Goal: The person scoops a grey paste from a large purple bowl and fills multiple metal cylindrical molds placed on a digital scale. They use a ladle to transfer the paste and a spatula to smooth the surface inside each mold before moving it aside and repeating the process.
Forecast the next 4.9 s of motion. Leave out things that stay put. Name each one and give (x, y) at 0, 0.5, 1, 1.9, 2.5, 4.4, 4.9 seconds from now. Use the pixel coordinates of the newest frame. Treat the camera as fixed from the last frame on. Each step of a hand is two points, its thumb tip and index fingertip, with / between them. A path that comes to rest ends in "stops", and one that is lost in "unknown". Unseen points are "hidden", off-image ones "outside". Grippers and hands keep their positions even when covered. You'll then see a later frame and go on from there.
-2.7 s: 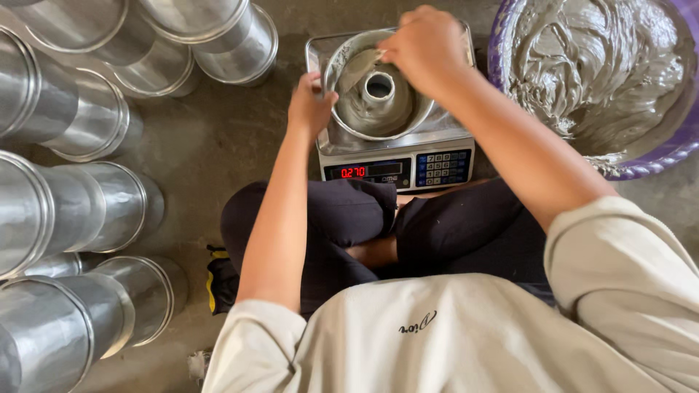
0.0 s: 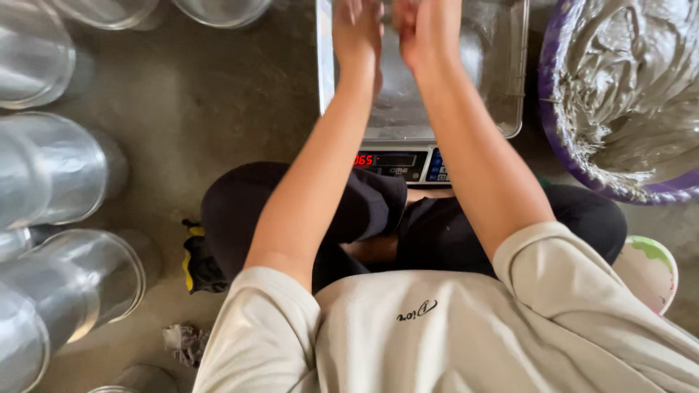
metal tube cake mold: hidden hidden hidden hidden hidden (229, 75) (525, 130)
white plastic spatula: hidden (300, 72) (79, 157) (63, 139) (163, 75) hidden (687, 141)
stack of metal tube molds: (52, 169) (52, 169) (52, 169) (23, 169) (90, 129) (167, 121) (167, 121)
left hand: outside (273, 125)/(262, 106) (122, 161)/(129, 154) (106, 166)/(116, 165) (162, 162)/(162, 156) outside/(14, 24) (441, 134)/(447, 113)
right hand: outside (328, 102)/(300, 108) (80, 151)/(66, 164) (79, 141)/(70, 151) (182, 84)/(164, 91) unknown

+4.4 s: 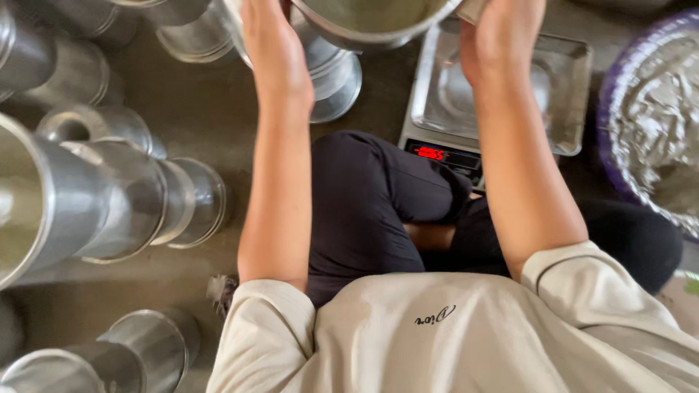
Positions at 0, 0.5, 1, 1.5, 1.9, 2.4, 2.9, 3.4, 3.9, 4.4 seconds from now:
metal tube cake mold: (371, 15) (560, 96) (563, 116) (572, 114) (564, 112) (611, 139) (646, 158) (611, 149) (587, 117) (588, 120)
white plastic spatula: hidden outside outside outside (641, 177) outside outside outside (660, 198) outside
left hand: outside (497, 91)/(501, 91) (516, 113)/(518, 112) (527, 110)/(524, 109) (523, 113)/(517, 109) (570, 132)/(552, 127) (600, 146)/(581, 134) (561, 142)/(555, 146) (529, 121)/(526, 124) (537, 133)/(529, 131)

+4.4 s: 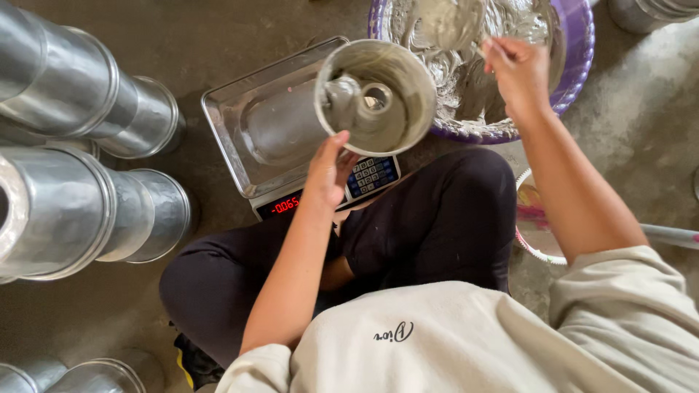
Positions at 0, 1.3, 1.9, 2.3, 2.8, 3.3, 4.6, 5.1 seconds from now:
metal tube cake mold: (375, 97) (386, 95) (374, 94) (393, 96) (331, 87) (287, 116) stops
white plastic spatula: (459, 27) (494, 72) (458, 76) (420, 47) (338, 54) (326, 37) (437, 70) (383, 59)
left hand: (343, 135)/(345, 132) (355, 141)/(357, 131) (339, 136)/(343, 133) (374, 137)/(367, 132) (321, 139)/(305, 137) (271, 166)/(266, 164) (380, 124)/(379, 115) (340, 129)/(337, 117)
right hand: (485, 47)/(479, 52) (523, 79)/(521, 82) (487, 90)/(485, 92) (465, 42)/(467, 40) (378, 51)/(378, 47) (344, 57)/(336, 57) (463, 69)/(460, 71) (413, 77)/(410, 75)

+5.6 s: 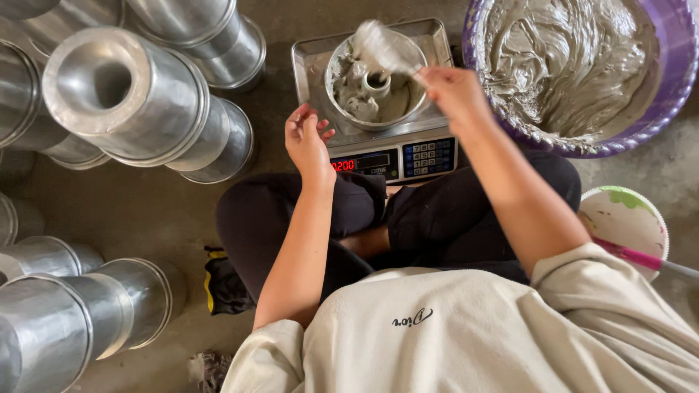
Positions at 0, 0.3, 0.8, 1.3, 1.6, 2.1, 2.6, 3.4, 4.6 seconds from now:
metal tube cake mold: (376, 80) (376, 80) (376, 80) (376, 80) (376, 80) (376, 80) (376, 80) (376, 80) (397, 91)
white plastic spatula: (393, 55) (537, 38) (612, 83) (600, 135) (618, 109) (567, 80) (383, 100) (572, 76) (343, 83)
left hand: (312, 116)/(307, 105) (363, 103)/(361, 95) (508, 131)/(510, 124) (528, 127)/(530, 119) (529, 125)/(532, 116) (476, 113)/(477, 100) (364, 125)/(342, 109) (365, 126)/(342, 107) (350, 92)/(349, 83)
right hand: (432, 76)/(427, 78) (542, 49)/(537, 46) (622, 117)/(619, 100) (641, 160)/(639, 142) (634, 160)/(626, 138) (588, 116)/(584, 105) (413, 111)/(405, 102) (588, 78)/(583, 71) (374, 88)/(373, 84)

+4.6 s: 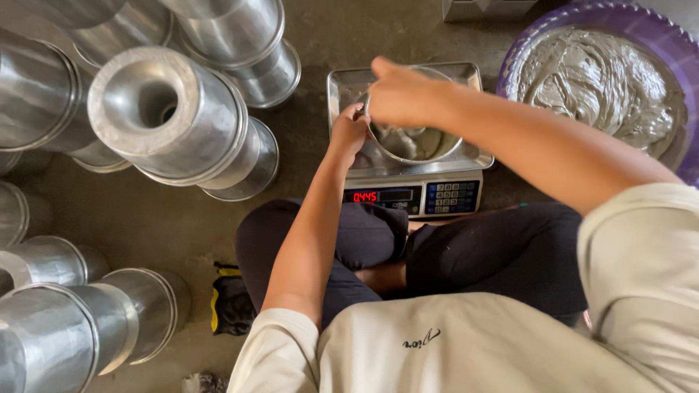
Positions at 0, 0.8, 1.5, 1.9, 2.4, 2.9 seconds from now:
metal tube cake mold: (415, 118) (403, 114) (395, 113) stops
white plastic spatula: (366, 109) (372, 89) (407, 79) (391, 84) (401, 84) (440, 94)
left hand: (369, 116)/(368, 107) (352, 118)/(348, 106) (363, 145)/(355, 142) (353, 117)/(344, 114) (356, 111)/(347, 107) (383, 146)/(372, 147)
right hand: (396, 117)/(396, 113) (383, 70)/(388, 59) (421, 64)/(432, 66) (413, 70)/(416, 68) (430, 72)/(429, 70) (471, 119)/(465, 112)

